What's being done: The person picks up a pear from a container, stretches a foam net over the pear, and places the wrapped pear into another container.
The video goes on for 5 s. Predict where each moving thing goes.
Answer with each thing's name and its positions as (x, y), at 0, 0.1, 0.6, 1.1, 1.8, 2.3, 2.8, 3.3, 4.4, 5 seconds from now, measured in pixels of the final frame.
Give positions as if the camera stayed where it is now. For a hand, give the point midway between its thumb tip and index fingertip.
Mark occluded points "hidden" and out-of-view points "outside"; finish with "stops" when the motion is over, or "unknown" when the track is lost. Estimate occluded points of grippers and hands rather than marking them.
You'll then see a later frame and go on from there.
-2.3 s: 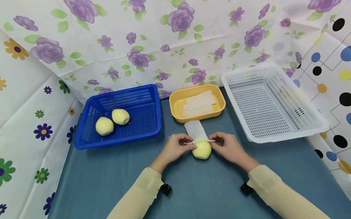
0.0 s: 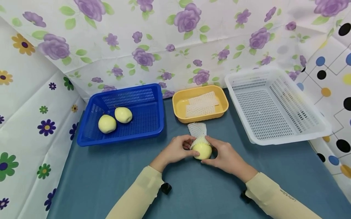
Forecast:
pale yellow pear: (202, 150) (201, 150) (202, 149) (202, 147) (200, 143) (202, 139) (203, 128) (200, 120) stops
white foam net sleeve: (199, 133) (198, 133) (198, 132) (199, 131) (199, 130) (201, 128) (201, 116) (198, 107) (197, 109) (198, 113)
left hand: (196, 145) (196, 145) (191, 140) (193, 140) (194, 141) (195, 137) (195, 128) (192, 121) (190, 119) (191, 123)
right hand: (201, 149) (201, 148) (203, 148) (204, 145) (201, 140) (204, 137) (205, 128) (203, 121) (202, 119) (202, 124)

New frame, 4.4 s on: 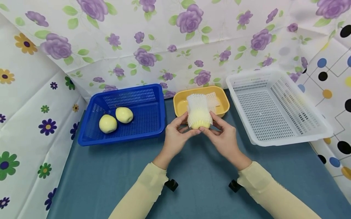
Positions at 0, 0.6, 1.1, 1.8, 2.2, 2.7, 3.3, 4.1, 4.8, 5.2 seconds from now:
white foam net sleeve: (199, 110) (199, 114) (199, 115) stops

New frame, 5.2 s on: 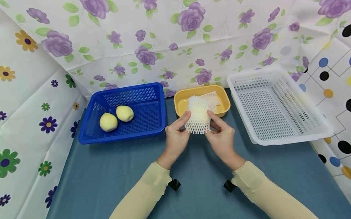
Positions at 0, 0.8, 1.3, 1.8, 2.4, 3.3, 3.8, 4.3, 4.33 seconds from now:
white foam net sleeve: (199, 116) (198, 116) (199, 116) (202, 117) (193, 120) (195, 120) (194, 120) (195, 123) (196, 123)
right hand: (205, 119) (203, 117) (204, 116) (205, 116) (196, 125) (200, 121) (198, 127) (202, 115) (202, 115)

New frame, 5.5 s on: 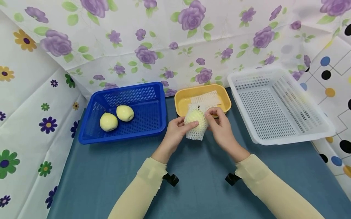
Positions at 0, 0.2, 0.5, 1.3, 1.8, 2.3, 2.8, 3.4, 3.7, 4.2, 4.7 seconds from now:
pale yellow pear: (196, 120) (195, 119) (197, 118) (199, 117) (199, 117) (201, 116) (203, 115) (223, 98) (247, 77) (266, 79) (264, 89)
white foam net sleeve: (196, 123) (195, 121) (198, 120) (197, 118) (198, 119) (200, 118) (202, 117) (221, 99) (245, 77) (264, 78) (264, 88)
left hand: (192, 118) (189, 117) (190, 116) (186, 116) (187, 116) (188, 116) (189, 115) (183, 112) (182, 113) (182, 113) (184, 115)
right hand: (203, 114) (203, 111) (200, 114) (200, 115) (197, 117) (198, 115) (200, 115) (219, 98) (242, 82) (264, 84) (263, 93)

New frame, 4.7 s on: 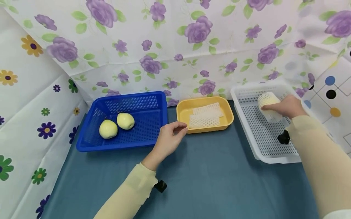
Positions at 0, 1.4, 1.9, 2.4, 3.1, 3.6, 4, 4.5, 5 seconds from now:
pale yellow pear: (269, 105) (271, 106) (272, 107) (270, 115) stops
white foam net sleeve: (270, 107) (272, 107) (273, 108) (271, 116) stops
left hand: (186, 127) (187, 127) (187, 128) (185, 128) (184, 132) (170, 129) (139, 128) (110, 138) (103, 144)

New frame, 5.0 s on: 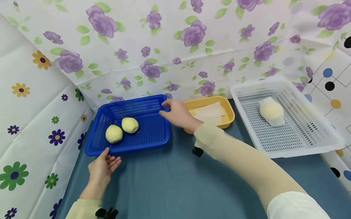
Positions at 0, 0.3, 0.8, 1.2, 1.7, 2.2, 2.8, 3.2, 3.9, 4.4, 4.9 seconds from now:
pale yellow pear: (130, 125) (130, 125) (130, 125) (128, 124) hidden hidden (148, 120) (172, 103) (211, 137) (213, 147) (212, 149)
right hand: (159, 108) (145, 110) (130, 115) (121, 127) (133, 133) (139, 132) (143, 121) (169, 102) (206, 135) (209, 146) (207, 148)

